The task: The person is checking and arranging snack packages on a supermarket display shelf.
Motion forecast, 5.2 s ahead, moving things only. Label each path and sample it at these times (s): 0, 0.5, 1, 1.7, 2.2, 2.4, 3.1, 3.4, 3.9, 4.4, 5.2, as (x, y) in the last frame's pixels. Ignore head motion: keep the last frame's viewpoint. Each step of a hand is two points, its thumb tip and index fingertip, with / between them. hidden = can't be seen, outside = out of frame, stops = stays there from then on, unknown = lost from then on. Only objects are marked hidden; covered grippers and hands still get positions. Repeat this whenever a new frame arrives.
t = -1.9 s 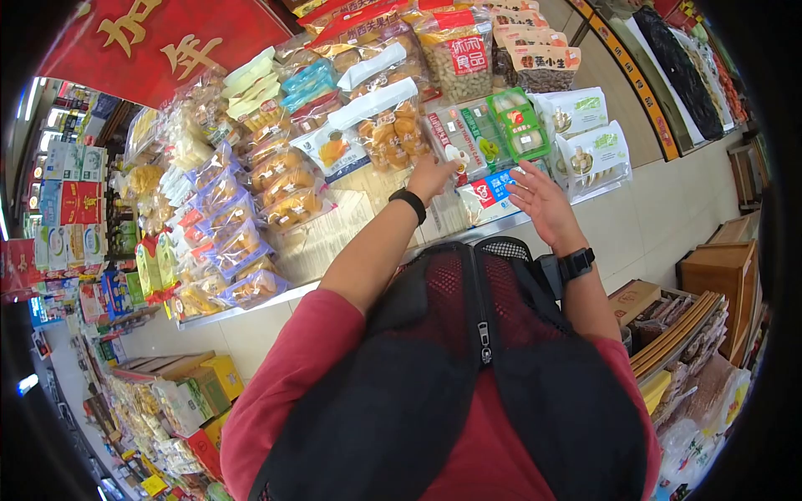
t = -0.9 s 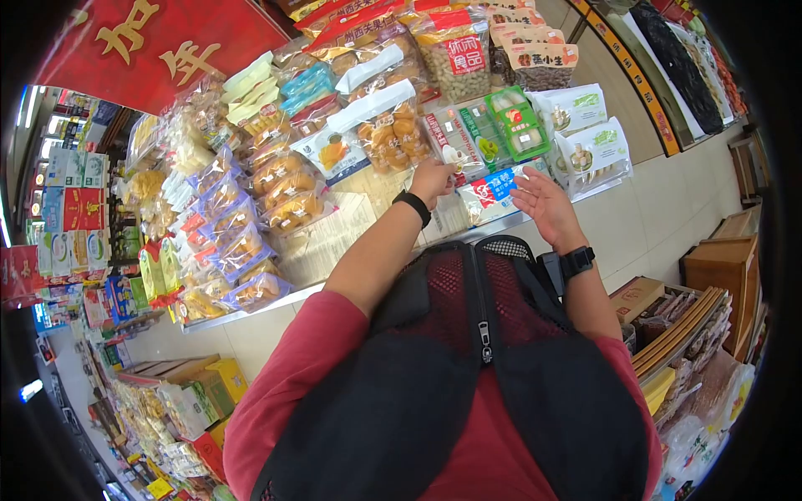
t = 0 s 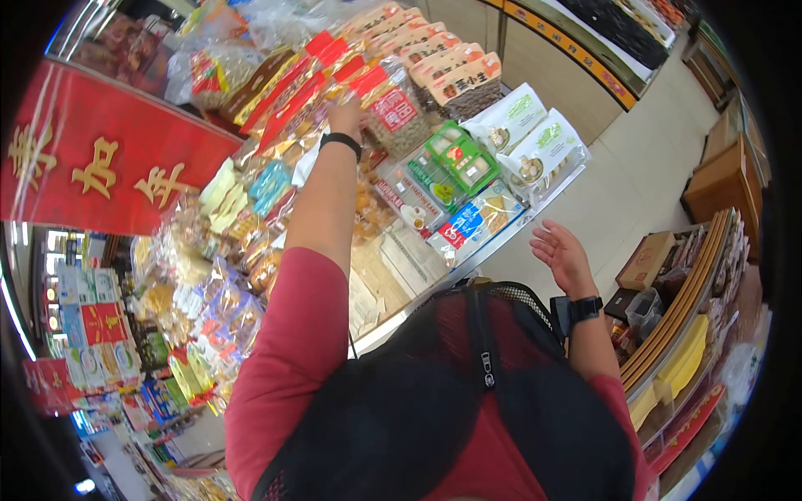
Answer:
red-labeled clear bag of pale nuts: (392, 111) (372, 102) (305, 167) (328, 300) (302, 305) stops
red-labeled clear bag of golden peanuts: hidden hidden hidden (366, 106) (366, 106) (366, 106) (374, 101) (360, 64) (279, 248) (326, 327) (341, 325)
left hand: (357, 95)/(347, 98) (343, 69)/(347, 76) (214, 197)/(225, 186) (283, 306)/(288, 308) (257, 294)/(239, 286) (265, 224)/(246, 207) (354, 73)/(349, 72) (310, 45)/(304, 47) (225, 252)/(225, 241) (300, 322)/(299, 318) (298, 260)/(286, 238)
right hand: (555, 228)/(545, 222) (545, 221)/(533, 216) (487, 209)/(469, 188) (426, 235)/(414, 227) (451, 239)/(439, 232) (471, 235)/(460, 229) (572, 222)/(559, 219) (544, 196)/(527, 193) (482, 199)/(463, 203) (430, 246)/(416, 248) (442, 255)/(430, 254)

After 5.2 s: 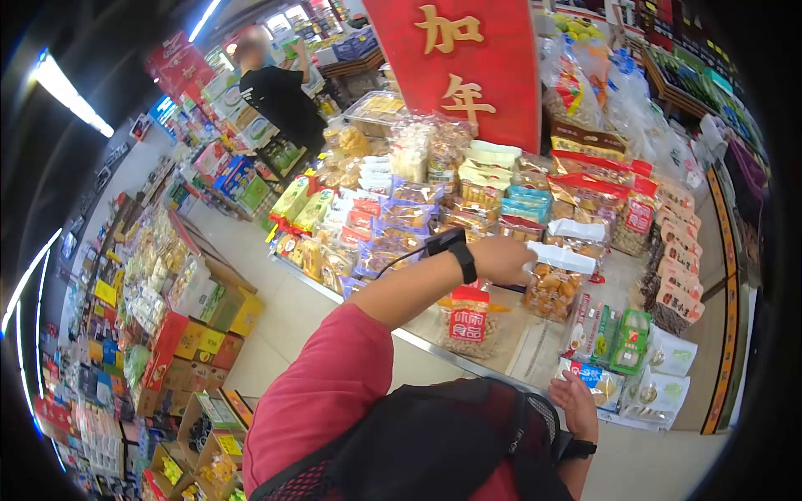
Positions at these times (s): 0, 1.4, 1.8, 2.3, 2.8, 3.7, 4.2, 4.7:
red-labeled clear bag of large pale nuts: (635, 219) (654, 216) (674, 179) (525, 295) (535, 334) (602, 315) (591, 313) (592, 317)
left hand: (528, 272)/(532, 250) (657, 191)/(652, 189) (651, 117)/(648, 113) (496, 262)/(499, 253) (539, 296)/(542, 287) (582, 336)/(586, 302) (575, 324)/(580, 304) (564, 312)/(572, 313)
right hand: (574, 374)/(565, 364) (648, 419)/(634, 420) (645, 409)/(629, 413) (605, 380)/(590, 384) (566, 365)/(568, 318) (611, 354)/(612, 327) (603, 355)/(605, 322) (600, 360)/(608, 327)

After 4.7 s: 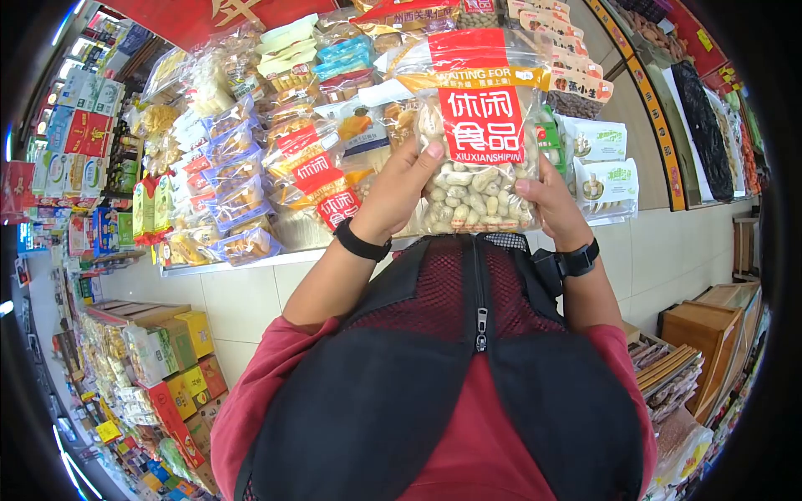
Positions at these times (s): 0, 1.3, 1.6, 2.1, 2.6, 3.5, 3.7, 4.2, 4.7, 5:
red-labeled clear bag of golden peanuts: (338, 207) (338, 207) (338, 207) (338, 207) (338, 207) (338, 207) (338, 207) (338, 207) (348, 214) (351, 191)
red-labeled clear bag of large pale nuts: (479, 134) (544, 52) (534, 7) (507, 21) (495, 21) (494, 26) stops
left hand: (436, 143)/(450, 140) outside outside outside outside (486, 26)/(492, 6) (495, 34)/(499, 15) (322, 115)/(309, 105) (322, 193)/(323, 193) (312, 169)/(314, 168)
right hand: (516, 180)/(507, 138) (596, 193)/(596, 159) (631, 219)/(625, 193) (650, 237)/(640, 220) (645, 232)/(635, 220) (640, 244)/(632, 233) (641, 238)/(632, 229) (581, 195)/(565, 207) (479, 185)/(460, 171) (419, 175)/(412, 129)

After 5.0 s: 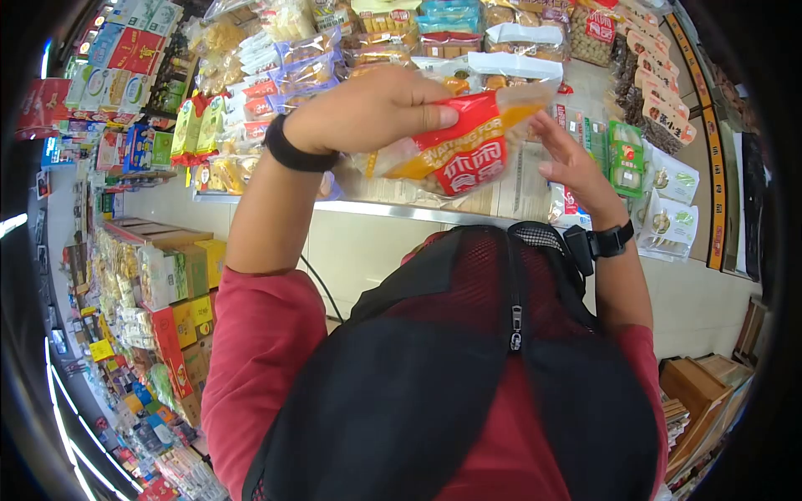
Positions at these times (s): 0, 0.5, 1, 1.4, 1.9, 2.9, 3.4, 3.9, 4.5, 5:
red-labeled clear bag of golden peanuts: (461, 153) (533, 127) (580, 123) (574, 135) (589, 142) (593, 157) (612, 160) (650, 49) (672, 67) (708, 150)
left hand: (453, 117)/(443, 116) outside/(520, 10) (569, 120)/(567, 103) (559, 128)/(562, 117) (544, 118)/(531, 103) (546, 81)/(546, 77) (613, 67)/(624, 81) outside (680, 33)/(684, 39) (754, 229)/(756, 193)
right hand: (543, 160)/(536, 110) (575, 151)/(563, 118) (617, 154)/(610, 133) (605, 164)/(598, 139) (614, 174)/(614, 147) (625, 196)/(625, 164) (640, 196)/(641, 163) (690, 257)/(687, 234) (704, 252)/(707, 229) (709, 193)/(711, 170)

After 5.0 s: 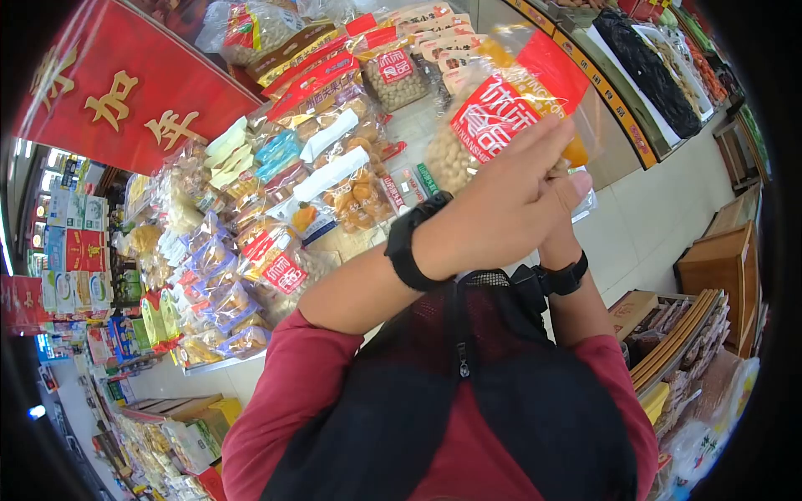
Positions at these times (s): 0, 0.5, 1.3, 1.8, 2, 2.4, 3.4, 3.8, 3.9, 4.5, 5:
red-labeled clear bag of golden peanuts: (499, 119) (454, 182) (457, 201) (474, 203) (487, 209) (464, 167) (410, 81) (395, 101) stops
left hand: (562, 171)/(554, 116) (412, 178)/(427, 151) (419, 199)/(433, 184) (449, 213)/(460, 190) (452, 214)/(458, 188) (400, 136)/(423, 138) (376, 69)/(386, 69) (382, 83)/(375, 75) (375, 92)/(367, 83) (226, 273)/(216, 264) (257, 248)/(247, 232)
right hand: (515, 167)/(515, 135) (500, 177)/(483, 145) (511, 146)/(503, 142) (533, 155)/(528, 146) (541, 165)/(538, 156) (543, 139)/(536, 119) (622, 242)/(619, 220) (612, 227)/(603, 209) (595, 220)/(582, 207) (439, 228)/(420, 224) (414, 261)/(396, 253)

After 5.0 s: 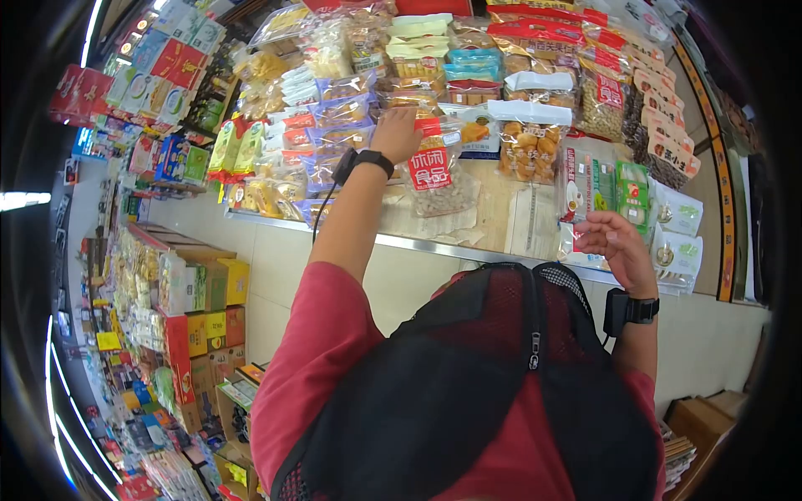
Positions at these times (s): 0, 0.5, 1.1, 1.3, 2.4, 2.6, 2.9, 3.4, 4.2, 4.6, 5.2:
red-labeled clear bag of pale nuts: (432, 173) (445, 183) (619, 130) (641, 114) (608, 122) stops
left hand: (416, 129)/(412, 110) (439, 157)/(437, 150) (620, 78)/(613, 67) (646, 75)/(641, 65) (624, 89)/(620, 69) (617, 86)/(613, 69) (526, 154)/(518, 139) (451, 285)/(443, 265) (391, 361)/(390, 358) (379, 370)/(380, 370) (346, 322)/(347, 323)
right hand: (610, 229)/(590, 214) (618, 237)/(601, 220) (642, 246)/(630, 227) (666, 273)/(655, 255) (675, 299)/(665, 298) (660, 295)/(651, 301) (643, 277)/(636, 289) (565, 253)/(556, 254) (450, 192)/(459, 174) (426, 163)/(434, 154) (429, 164)/(442, 147)

